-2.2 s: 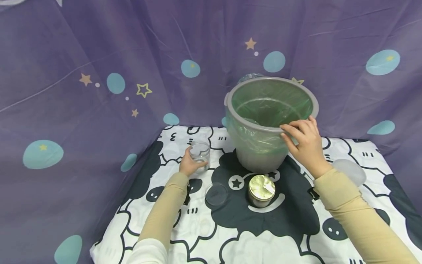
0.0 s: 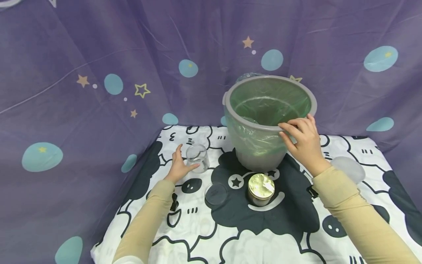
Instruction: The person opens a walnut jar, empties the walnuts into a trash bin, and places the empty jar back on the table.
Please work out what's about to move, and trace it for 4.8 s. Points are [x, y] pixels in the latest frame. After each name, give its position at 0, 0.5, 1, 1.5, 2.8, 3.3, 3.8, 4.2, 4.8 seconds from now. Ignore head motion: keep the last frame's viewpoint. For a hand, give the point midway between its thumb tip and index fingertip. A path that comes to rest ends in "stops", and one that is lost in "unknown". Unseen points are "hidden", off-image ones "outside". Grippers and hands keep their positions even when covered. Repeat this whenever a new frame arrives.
left hand: [185, 154] [189, 151] [199, 154] [216, 160] [248, 185] [251, 187] [255, 189] stops

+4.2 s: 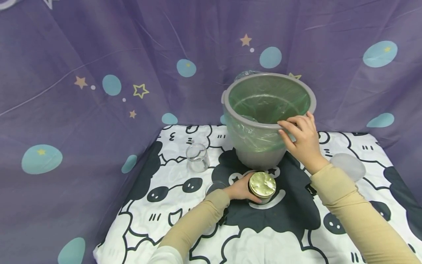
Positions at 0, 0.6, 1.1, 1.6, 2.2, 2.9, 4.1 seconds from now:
small clear walnut jar: [262, 197] [261, 196] [256, 194] [250, 189] [245, 185] [241, 181] [241, 184]
gold metal lid: [263, 184] [262, 183] [259, 181] [253, 175] [250, 173] [250, 173] [249, 178]
left hand: [256, 187] [256, 186] [253, 184] [248, 178] [244, 176] [243, 176] [244, 180]
right hand: [274, 126] [274, 125] [274, 125] [274, 126] [273, 135] [252, 169] [240, 177]

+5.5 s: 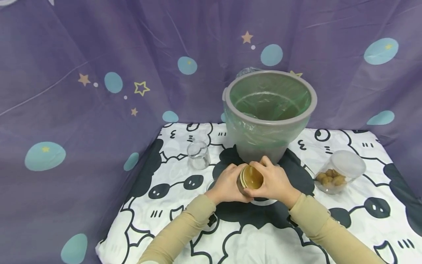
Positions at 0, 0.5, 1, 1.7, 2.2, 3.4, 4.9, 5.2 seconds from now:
small clear walnut jar: [243, 183] [242, 191] [241, 191] [241, 186] [241, 191] [241, 184] [241, 188] [243, 188]
gold metal lid: [252, 177] [252, 186] [251, 188] [251, 181] [252, 188] [252, 178] [253, 184] [255, 184]
left hand: [247, 183] [246, 189] [243, 191] [243, 185] [243, 189] [242, 181] [242, 186] [245, 187]
right hand: [242, 179] [241, 188] [244, 196] [242, 180] [244, 193] [243, 177] [245, 186] [245, 181]

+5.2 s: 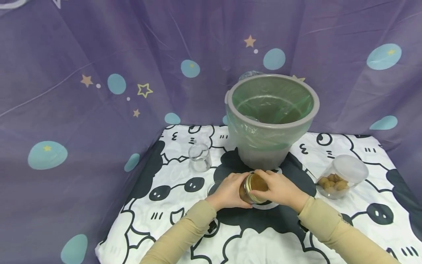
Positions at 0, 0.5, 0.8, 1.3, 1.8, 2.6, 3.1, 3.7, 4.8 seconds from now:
gold metal lid: [256, 187] [256, 188] [257, 189] [256, 190] [255, 190] [254, 194] [255, 192] [255, 194] [269, 184]
right hand: [246, 184] [245, 186] [246, 187] [247, 197] [247, 190] [244, 193] [244, 191] [245, 195] [260, 185]

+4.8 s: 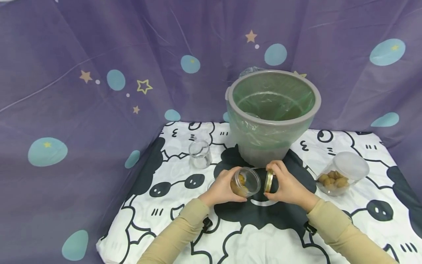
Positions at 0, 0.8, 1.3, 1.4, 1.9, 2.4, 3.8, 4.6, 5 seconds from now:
small clear walnut jar: [245, 183] [240, 181] [240, 181] [240, 181] [240, 182] [239, 182] [238, 179] [236, 178] [235, 177]
gold metal lid: [269, 182] [269, 190] [270, 190] [271, 191] [274, 194] stops
left hand: [240, 184] [235, 183] [235, 182] [235, 183] [235, 184] [234, 183] [233, 180] stops
right hand: [261, 182] [261, 192] [263, 191] [263, 191] [268, 195] [268, 196] [305, 136] [288, 121] [287, 124]

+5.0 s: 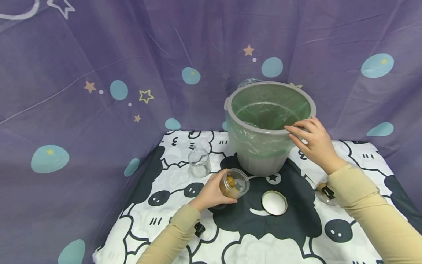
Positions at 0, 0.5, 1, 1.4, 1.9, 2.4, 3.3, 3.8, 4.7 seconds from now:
small clear walnut jar: [233, 184] [227, 176] [221, 158] [218, 136] [227, 114] [231, 104] [236, 103] [237, 105] [239, 106]
left hand: [229, 185] [222, 177] [216, 159] [214, 137] [222, 116] [225, 106] [230, 102] [231, 97] [230, 98]

